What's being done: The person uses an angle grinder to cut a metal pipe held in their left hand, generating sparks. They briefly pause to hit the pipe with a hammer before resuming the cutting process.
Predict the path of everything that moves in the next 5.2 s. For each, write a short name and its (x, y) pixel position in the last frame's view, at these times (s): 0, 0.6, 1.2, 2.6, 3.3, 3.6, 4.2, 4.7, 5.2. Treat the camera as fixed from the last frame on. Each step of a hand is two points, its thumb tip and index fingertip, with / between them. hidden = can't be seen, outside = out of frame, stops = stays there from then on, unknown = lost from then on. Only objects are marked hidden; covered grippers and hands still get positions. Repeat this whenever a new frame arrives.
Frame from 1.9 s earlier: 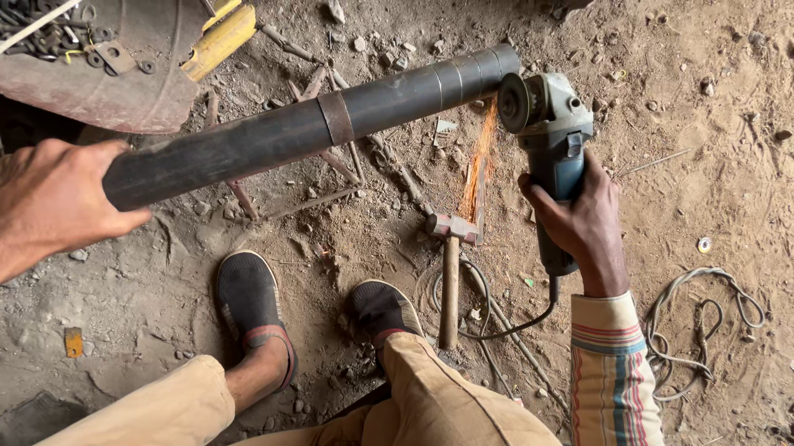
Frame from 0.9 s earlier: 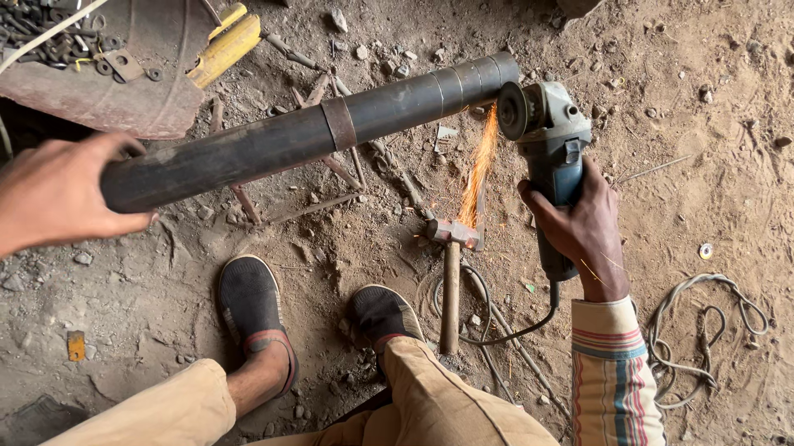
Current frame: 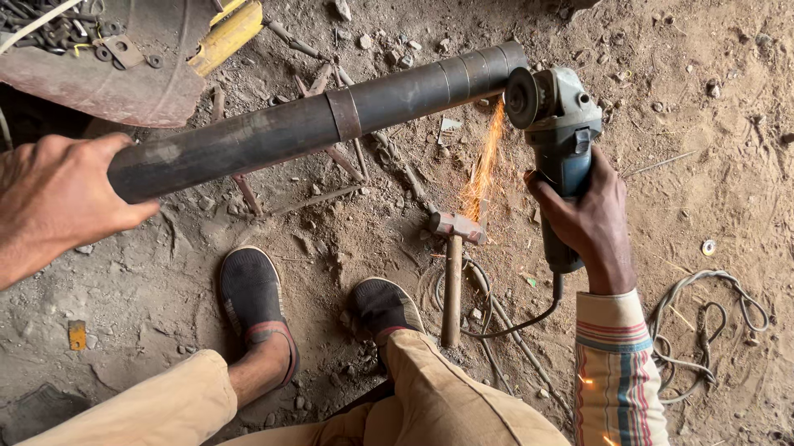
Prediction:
long dark metal pipe: (316, 121) (315, 121) (313, 120) (314, 118) (315, 118) (315, 119) (316, 119) (314, 120) (301, 117)
blue and grey angle grinder: (562, 154) (561, 156) (557, 161) (561, 154) (563, 155) (563, 150) (566, 143) (551, 205) (576, 265)
right hand: (532, 180)/(558, 155) (531, 183)/(560, 157) (530, 186)/(561, 163) (534, 180)/(561, 157) (530, 179)/(559, 155) (532, 178)/(561, 154) (534, 170)/(561, 148) (539, 214)/(551, 207) (604, 268)/(557, 263)

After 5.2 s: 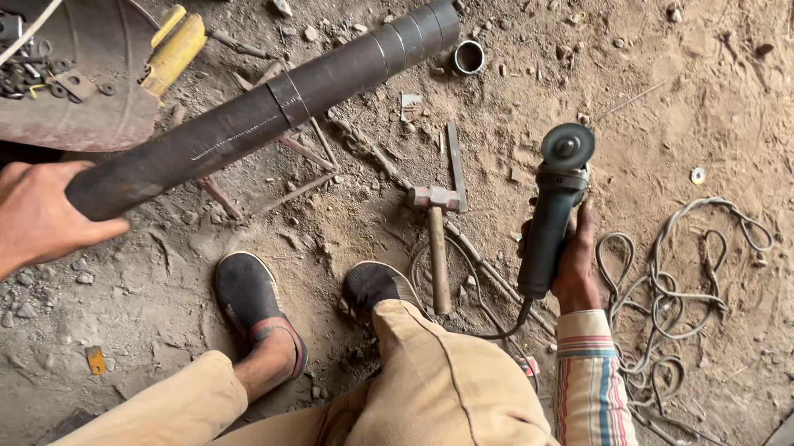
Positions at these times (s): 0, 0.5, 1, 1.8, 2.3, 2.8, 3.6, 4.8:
long dark metal pipe: (264, 111) (262, 115) (270, 113) (263, 117) (263, 116) (262, 118) (267, 120) (259, 127)
blue and grey angle grinder: (553, 204) (523, 155) (475, 57) (474, 70) (481, 75) (464, 93) stops
wooden-handled hammer: (437, 240) (437, 240) (437, 240) (437, 240) (437, 240) (436, 242) outside (496, 81)
left hand: (129, 224)/(110, 179) (137, 224)/(121, 178) (138, 223)/(115, 177) (141, 222)/(121, 184) (147, 224)/(126, 177) (150, 225)/(133, 187) (149, 227)/(123, 182) (146, 258)/(152, 214)
right hand: (582, 202)/(539, 208) (509, 154)/(515, 151) (459, 77)/(492, 65) (474, 105)/(512, 90) (461, 122)/(508, 94) (417, 254)/(444, 248) (555, 86)/(546, 57) (483, 102)/(477, 129)

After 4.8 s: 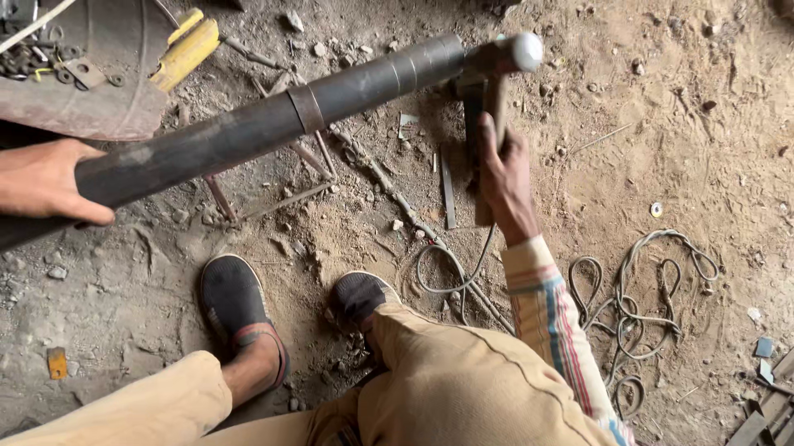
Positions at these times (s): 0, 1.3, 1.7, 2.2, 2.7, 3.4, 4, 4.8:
blue and grey angle grinder: (475, 105) (475, 105) (475, 105) (475, 105) (475, 105) (586, 88) (565, 120) (574, 206)
wooden-handled hammer: (498, 99) (492, 85) (492, 90) (484, 159) (441, 249) stops
left hand: (145, 240)/(152, 198) (142, 230)/(140, 187) (154, 240)/(154, 210) (155, 238)/(162, 206) (155, 230)/(164, 193) (164, 228)/(175, 190) (157, 223)/(161, 189) (142, 217)/(152, 188)
right hand: (485, 117)/(476, 142) (508, 83)/(499, 113) (492, 111)/(480, 136) (481, 194)/(477, 205) (465, 168)/(493, 167) (585, 99)/(539, 87) (580, 108)/(544, 108) (621, 192)/(575, 177)

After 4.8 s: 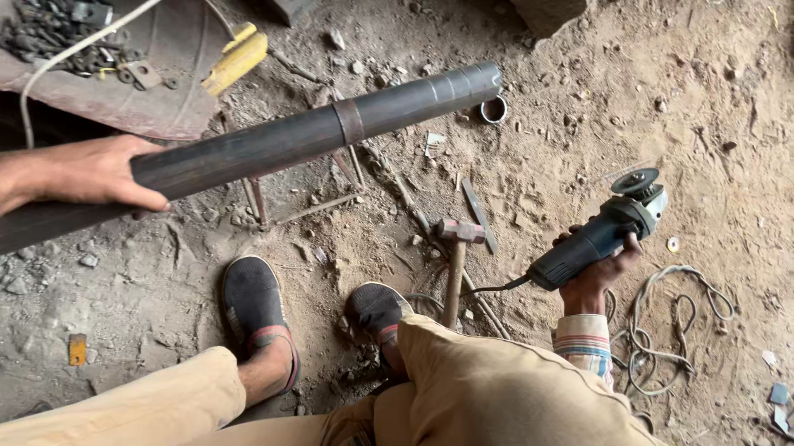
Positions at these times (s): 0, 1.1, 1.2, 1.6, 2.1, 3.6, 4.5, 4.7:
blue and grey angle grinder: (598, 234) (590, 181) (595, 171) (621, 157) (626, 149) (553, 163) (543, 126) (542, 121)
left hand: (186, 213)/(195, 186) (186, 213)/(189, 186) (186, 215)/(188, 184) (187, 218)/(186, 191) (181, 217)/(182, 188) (169, 217)/(161, 167) (169, 211)/(158, 166) (166, 210)/(153, 163)
right hand: (641, 224)/(595, 206) (571, 202)/(572, 192) (580, 201)/(572, 180) (605, 189)/(573, 165) (610, 172)/(598, 147) (522, 186)/(543, 170) (516, 153)/(544, 127) (514, 149)/(543, 117)

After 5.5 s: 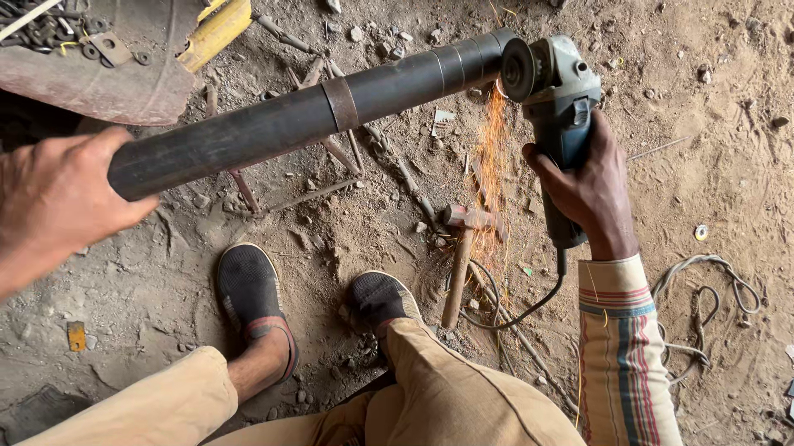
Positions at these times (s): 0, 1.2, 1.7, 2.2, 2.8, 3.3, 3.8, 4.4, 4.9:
blue and grey angle grinder: (562, 128) (570, 126) (574, 115) (590, 144) (571, 128) (570, 131) (573, 128) (588, 180) (556, 229)
left hand: (151, 202)/(128, 157) (137, 211)/(122, 169) (140, 207)/(118, 160) (145, 204)/(122, 154) (152, 219)/(142, 170) (149, 215)/(138, 170) (153, 212)/(137, 167) (146, 211)/(113, 156) (141, 215)/(124, 166)
right hand: (529, 152)/(565, 119) (539, 153)/(573, 113) (541, 144)/(574, 108) (557, 169)/(586, 140) (538, 153)/(569, 118) (537, 157)/(577, 116) (540, 154)/(574, 117) (554, 198)/(576, 177) (532, 242)/(553, 221)

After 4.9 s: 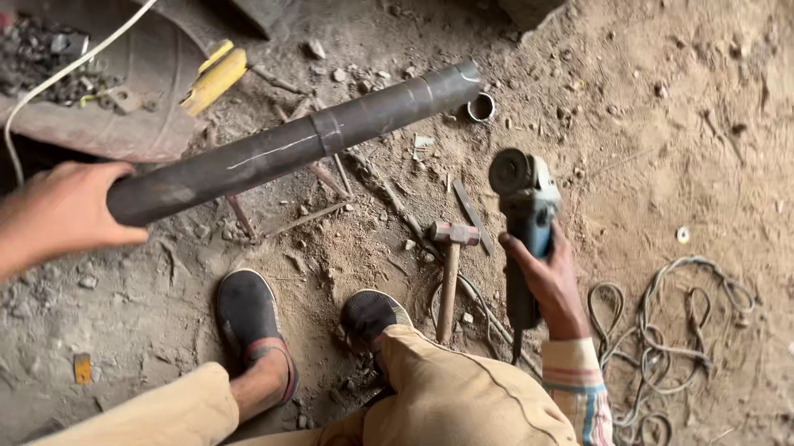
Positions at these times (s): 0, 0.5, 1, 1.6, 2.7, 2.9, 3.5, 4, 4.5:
blue and grey angle grinder: (527, 228) (520, 149) (521, 141) (518, 147) (493, 226) (493, 234) (513, 159) (504, 158) (503, 158)
left hand: (147, 237)/(133, 195) (148, 234)/(140, 183) (151, 233)/(142, 185) (157, 233)/(144, 186) (147, 235)/(145, 195) (153, 232)/(135, 174) (165, 231)/(137, 196) (195, 217)/(169, 160) (186, 214)/(157, 181)
right hand: (505, 241)/(526, 223) (495, 172)/(530, 137) (499, 166)/(549, 118) (494, 178)/(541, 131) (478, 236)/(492, 225) (480, 242)/(492, 233) (485, 175)/(504, 149) (483, 177)/(511, 152) (481, 175)/(511, 148)

